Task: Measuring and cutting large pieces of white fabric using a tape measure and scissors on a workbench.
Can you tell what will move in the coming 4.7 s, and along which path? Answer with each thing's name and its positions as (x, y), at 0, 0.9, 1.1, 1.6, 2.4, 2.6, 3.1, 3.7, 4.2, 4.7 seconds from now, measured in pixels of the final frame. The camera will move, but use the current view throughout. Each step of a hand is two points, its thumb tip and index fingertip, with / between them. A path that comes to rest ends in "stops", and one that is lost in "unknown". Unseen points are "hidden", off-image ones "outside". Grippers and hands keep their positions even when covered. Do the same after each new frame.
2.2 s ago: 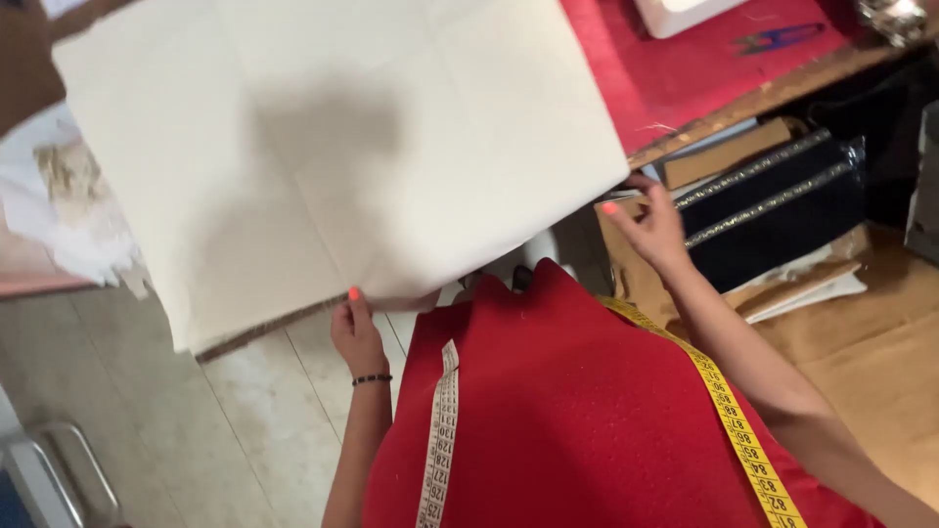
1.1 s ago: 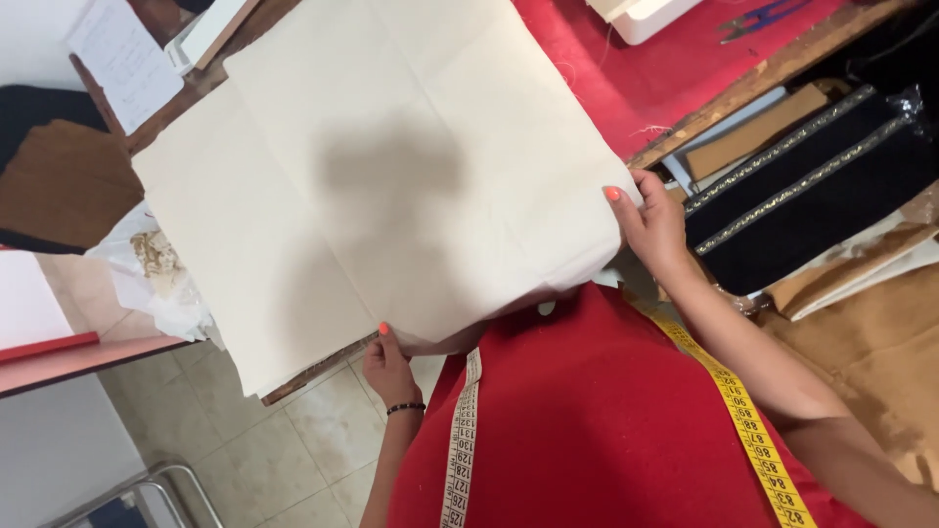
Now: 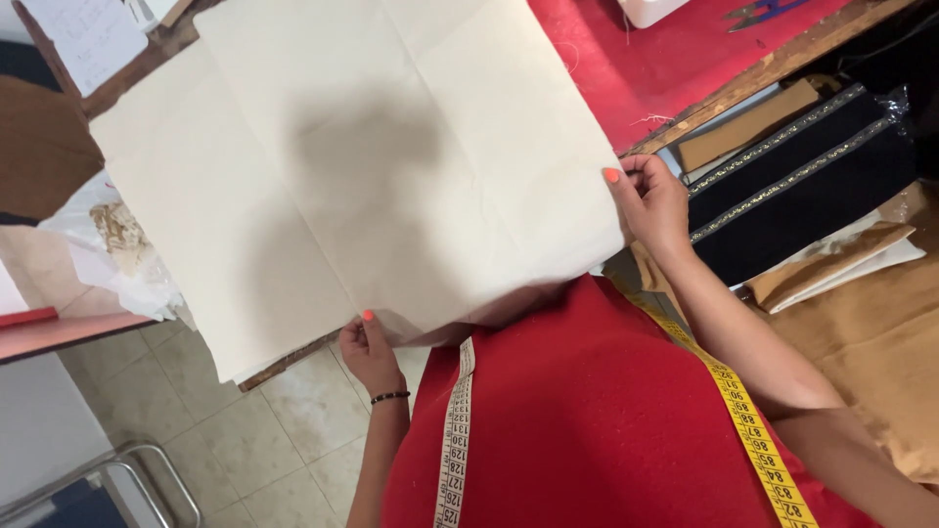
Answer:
large folded cream fabric: (403, 125) (405, 113) (407, 109) (402, 112) (395, 98) (401, 106) (401, 100) (382, 96) stops
left hand: (364, 312)/(363, 318) (372, 305)/(375, 320) (373, 305)/(381, 319) (312, 227)/(324, 232) (234, 59)/(238, 73) (233, 54)/(232, 71) (230, 68)/(240, 74) (208, 66)/(200, 85) (249, 117)/(255, 131) (247, 109)/(253, 132)
right hand: (613, 175)/(620, 169) (611, 162)/(623, 157) (608, 156)/(625, 166) (554, 65)/(592, 88) outside outside outside outside outside outside

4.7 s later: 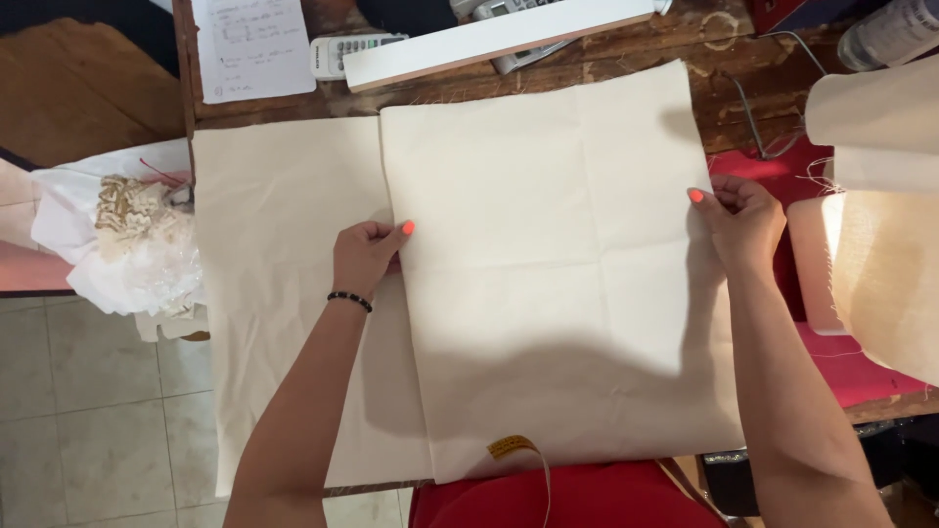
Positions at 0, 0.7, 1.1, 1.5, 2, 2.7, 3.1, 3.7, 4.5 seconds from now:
left hand: (411, 225)/(401, 244) (408, 226)/(402, 236) (409, 224)/(393, 229) (404, 219)/(395, 228) (400, 211)/(400, 214) (410, 208)/(400, 215) (406, 251)/(404, 254) (440, 410)/(423, 403) (440, 417)/(427, 404)
right hand: (693, 193)/(713, 186) (692, 193)/(715, 182) (720, 235)/(729, 220) (713, 255)/(726, 248) (691, 170)/(724, 167) (697, 166)/(708, 151) (736, 321)/(731, 322) (706, 393)/(716, 369) (741, 416)/(748, 393)

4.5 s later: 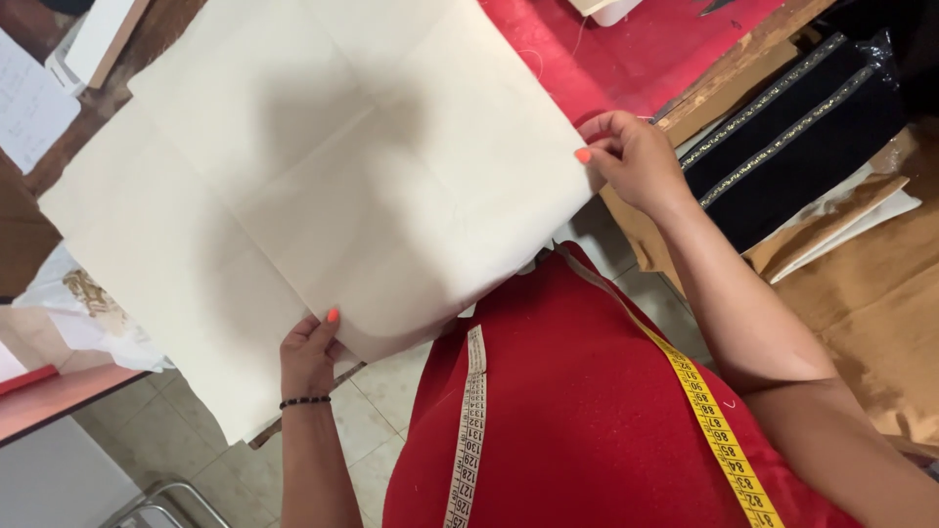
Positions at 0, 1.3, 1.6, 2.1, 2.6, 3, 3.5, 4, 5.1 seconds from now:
large folded cream fabric: (359, 125) (386, 165) (390, 163) stops
silver scissors: hidden hidden (575, 74) (603, 69) (610, 79) stops
left hand: (339, 310)/(334, 307) (458, 265)/(419, 230) (460, 263)/(420, 228) (463, 262)/(421, 228) (456, 264)/(413, 232) (377, 332)/(346, 312) (417, 323)/(396, 300) (376, 350)/(350, 342) (379, 324)/(377, 308)
right hand: (584, 159)/(583, 134) (540, 109)/(534, 90) (576, 79)/(581, 78) (612, 74)/(616, 62) (457, 262)/(421, 221) (498, 199)/(485, 145) (488, 192)/(478, 138) (399, 282)/(370, 254) (403, 291)/(377, 247)

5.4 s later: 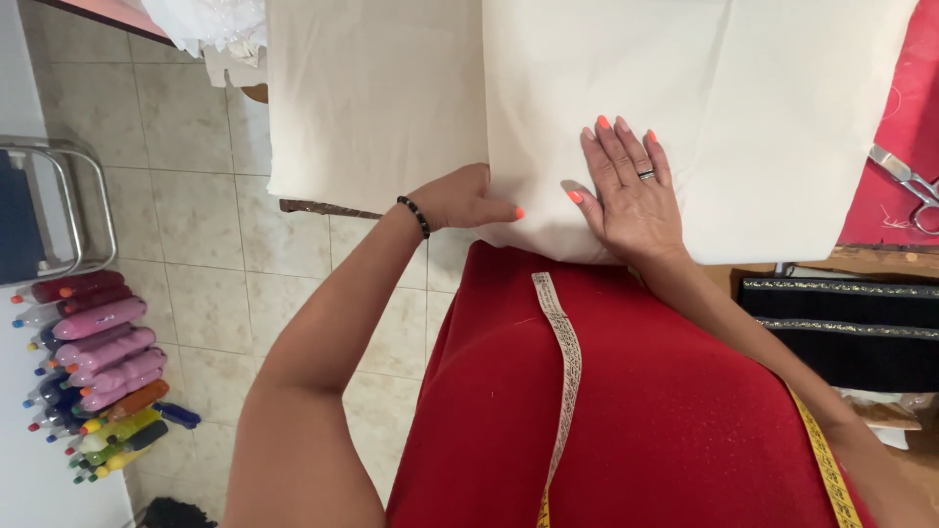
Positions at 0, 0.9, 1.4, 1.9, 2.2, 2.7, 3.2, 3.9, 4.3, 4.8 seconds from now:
large folded cream fabric: (682, 73) (680, 44) (677, 51) (669, 69) (712, 82) (666, 95) (689, 48) stops
cream fabric offcut: hidden hidden hidden hidden (508, 271) hidden hidden (480, 75) outside outside
left hand: (524, 221)/(523, 208) (520, 187)/(535, 178) (541, 198)/(539, 180) (512, 257)/(501, 243) (628, 271)/(634, 226) (511, 251)/(518, 215) (552, 172)/(549, 146) (476, 137)/(467, 85) outside outside
right hand: (569, 193)/(586, 135) (565, 198)/(587, 134) (563, 199)/(586, 134) (565, 196)/(586, 135) (585, 182)/(587, 133) (573, 188)/(585, 133) stops

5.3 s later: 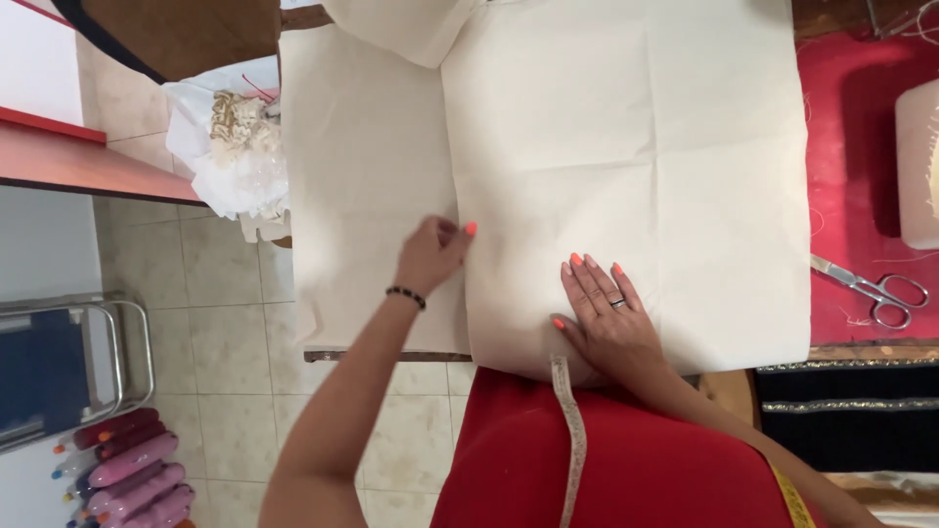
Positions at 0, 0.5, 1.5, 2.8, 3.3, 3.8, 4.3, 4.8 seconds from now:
large folded cream fabric: (628, 169) (624, 167) (619, 215) (602, 203) (622, 214) (624, 194) (611, 176) (604, 200)
left hand: (473, 231)/(454, 230) (472, 223)/(465, 228) (471, 343)/(449, 341) (463, 335)/(442, 328) (461, 333)/(442, 331) (468, 339)/(450, 339) (463, 337)/(446, 335) (461, 338)/(439, 336)
right hand: (551, 319)/(562, 269) (552, 324)/(568, 270) (581, 326)/(597, 272) (778, 349)/(779, 354) (768, 350)/(774, 353) (784, 345)/(786, 358) (778, 349)/(779, 360) (765, 371)/(782, 374)

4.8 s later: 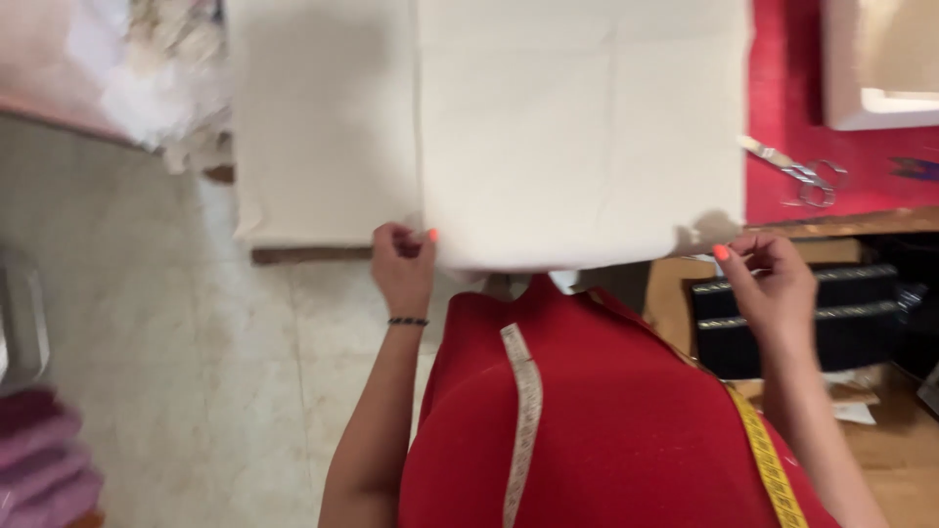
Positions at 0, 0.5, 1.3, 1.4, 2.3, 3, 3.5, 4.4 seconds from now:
large folded cream fabric: (582, 81) (587, 116) stops
yellow and white tape measure: (528, 411) outside (556, 323) (551, 340) (681, 307) (663, 268) (644, 254) (619, 254)
left hand: (429, 235)/(406, 234) (485, 411)/(510, 399) (398, 244)/(404, 247) (419, 242)/(430, 243) (481, 220)/(488, 225) (452, 219)/(426, 225) (438, 224)/(464, 212) (495, 264)/(468, 226)
right hand: (722, 249)/(736, 251) (539, 478)/(493, 491) (626, 207)/(611, 298) (552, 302)/(538, 291) (624, 258)/(605, 267) (616, 217)/(615, 222) (610, 188)/(632, 224) (612, 219)/(601, 206)

